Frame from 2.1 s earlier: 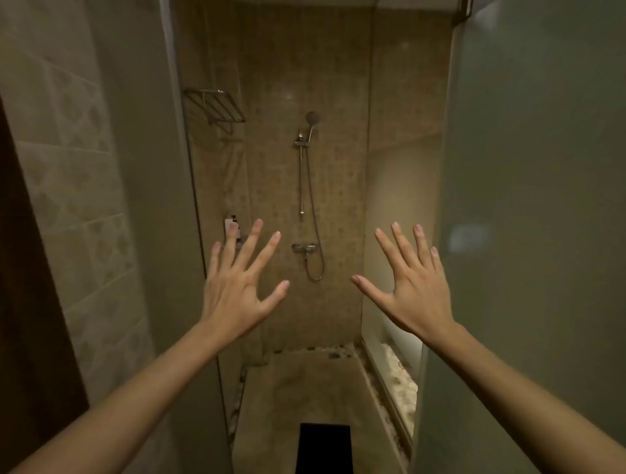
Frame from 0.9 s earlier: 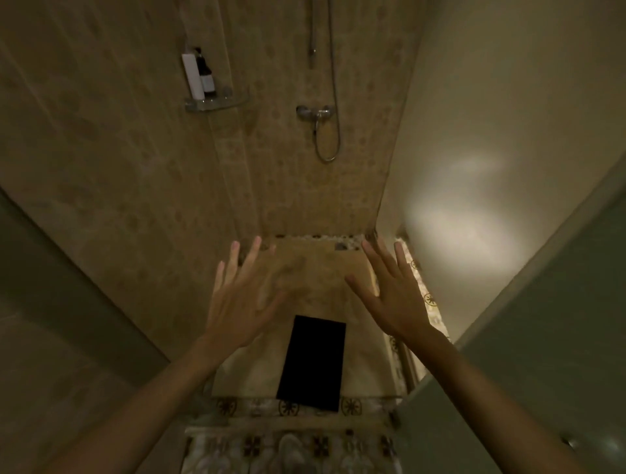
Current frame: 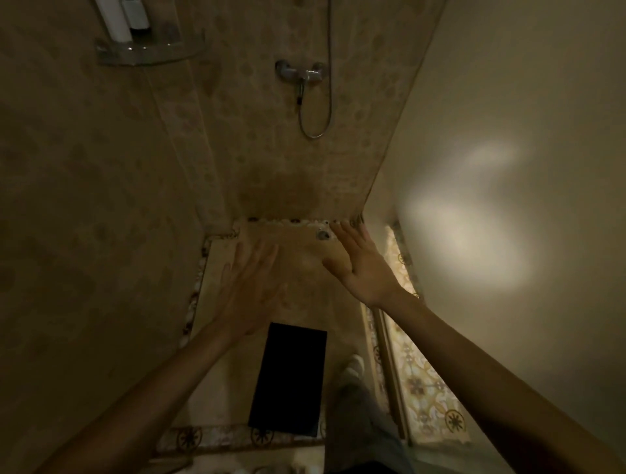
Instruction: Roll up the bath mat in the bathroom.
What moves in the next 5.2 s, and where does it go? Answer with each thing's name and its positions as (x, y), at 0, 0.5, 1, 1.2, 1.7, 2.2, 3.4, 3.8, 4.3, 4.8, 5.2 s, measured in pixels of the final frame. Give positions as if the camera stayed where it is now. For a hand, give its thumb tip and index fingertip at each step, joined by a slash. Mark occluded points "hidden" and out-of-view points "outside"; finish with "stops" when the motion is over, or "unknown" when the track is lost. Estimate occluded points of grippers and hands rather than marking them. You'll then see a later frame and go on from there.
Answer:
black textured bath mat: (291, 378) (291, 378) (291, 378) (291, 378) (291, 378) (291, 378) (293, 364) (293, 372) (291, 382) stops
left hand: (284, 282)/(273, 247) (327, 205)/(311, 187) (325, 191)/(307, 177) (307, 188)/(285, 182) (286, 199)/(263, 199) (278, 242)/(266, 265) (315, 325)/(311, 332) (313, 329)/(307, 334) (313, 336)/(304, 342) (308, 337)/(301, 341) (305, 337)/(302, 343)
right hand: (325, 257)/(335, 221) (357, 202)/(359, 178) (351, 198)/(344, 171) (331, 192)/(321, 171) (299, 185)/(283, 178) (269, 242)/(252, 254) (281, 322)/(281, 327) (282, 325)/(284, 330) (279, 335)/(285, 338) (287, 334)/(290, 342) (292, 335)/(288, 342)

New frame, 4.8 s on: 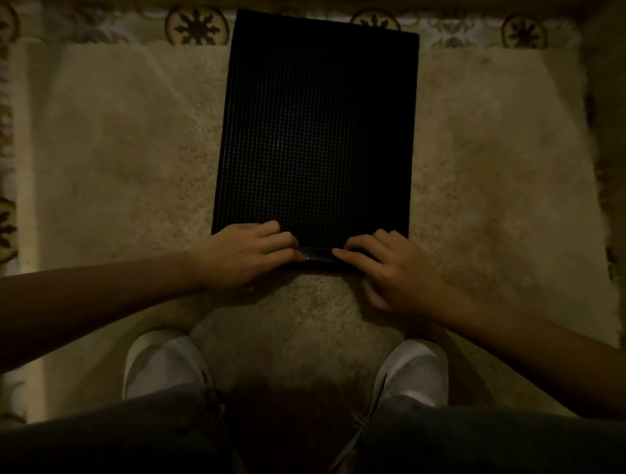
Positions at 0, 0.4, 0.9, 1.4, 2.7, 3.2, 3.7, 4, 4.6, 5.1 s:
black textured bath mat: (318, 140) (317, 140) (320, 133) (320, 130) (323, 118) (314, 125) (311, 118) (312, 114) (312, 102) (315, 93)
left hand: (280, 263)/(300, 250) (290, 264)/(297, 247) (283, 238)/(309, 225) (304, 245)/(311, 214) (320, 179)/(299, 180) (316, 193)/(294, 183) (313, 156)/(299, 159) (313, 174)/(295, 149) (306, 139)/(283, 118) (310, 98)/(289, 89)
right hand: (355, 270)/(340, 246) (334, 266)/(342, 247) (341, 246)/(326, 228) (341, 226)/(327, 212) (322, 188)/(349, 182) (332, 167)/(345, 173) (338, 148)/(347, 160) (339, 130)/(350, 144) (334, 108)/(344, 111) (340, 72)/(350, 91)

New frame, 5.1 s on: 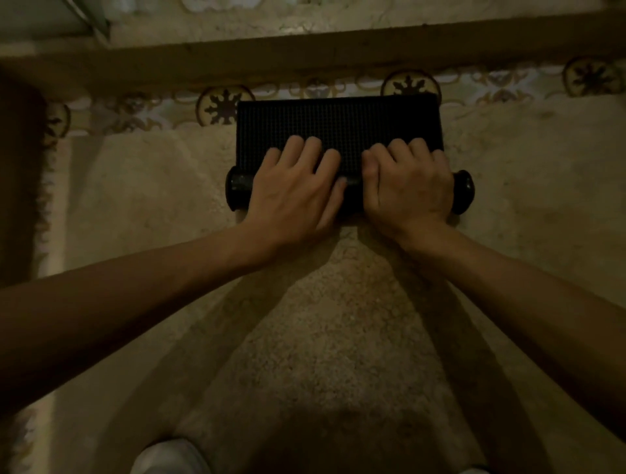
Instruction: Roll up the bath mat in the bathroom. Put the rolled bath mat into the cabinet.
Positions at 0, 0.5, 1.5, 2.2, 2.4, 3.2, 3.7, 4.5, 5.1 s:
black textured bath mat: (345, 161) (347, 144) (347, 124) (346, 108) (344, 114) (347, 118) (350, 127) hidden hidden
left hand: (338, 177)/(316, 167) (345, 143)/(314, 136) (334, 88)/(311, 103) (352, 127)/(313, 85) (357, 130)/(322, 85) (336, 148)/(334, 89) (330, 147)/(335, 93) unknown
right hand: (372, 150)/(384, 163) (377, 127)/(391, 142) (380, 99)/(391, 105) (359, 63)/(383, 86) (346, 85)/(372, 92) (353, 143)/(375, 94) (355, 147)/(384, 108) unknown

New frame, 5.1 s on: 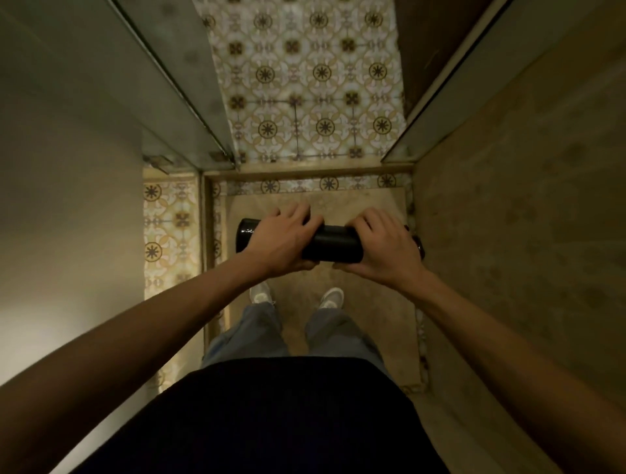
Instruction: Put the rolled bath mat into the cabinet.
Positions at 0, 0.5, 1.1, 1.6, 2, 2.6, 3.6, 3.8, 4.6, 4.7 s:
black textured bath mat: (331, 243) (343, 180) (315, 11) outside outside outside outside outside outside outside
left hand: (313, 262)/(314, 225) (330, 201)/(327, 163) (307, 26)/outside outside outside outside outside outside outside outside
right hand: (335, 264)/(354, 229) (352, 201)/(364, 167) (326, 25)/outside outside outside outside outside outside outside outside

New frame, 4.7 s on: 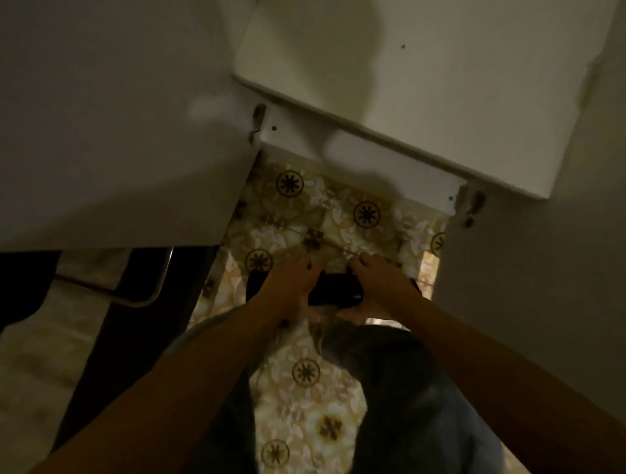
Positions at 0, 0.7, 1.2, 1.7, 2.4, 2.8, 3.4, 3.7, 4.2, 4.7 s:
black textured bath mat: (333, 290) (314, 178) (313, 148) (319, 139) (320, 137) (320, 134) (316, 136) (317, 134) (315, 138) (317, 141)
left hand: (323, 315)/(318, 266) (303, 191)/(311, 162) (300, 157)/(309, 133) (302, 147)/(308, 122) (291, 142)/(300, 122) (294, 127)/(304, 109) (295, 146)/(309, 115) (280, 137)/(296, 107) (294, 151)/(300, 112) (305, 155)/(313, 122)
right hand: (337, 317)/(347, 269) (319, 195)/(326, 171) (316, 163)/(325, 139) (333, 160)/(342, 128) (337, 156)/(344, 130) (339, 154)/(345, 123) (339, 157)/(354, 128) (344, 156)/(355, 137) (335, 167)/(358, 135) (335, 168)/(364, 137)

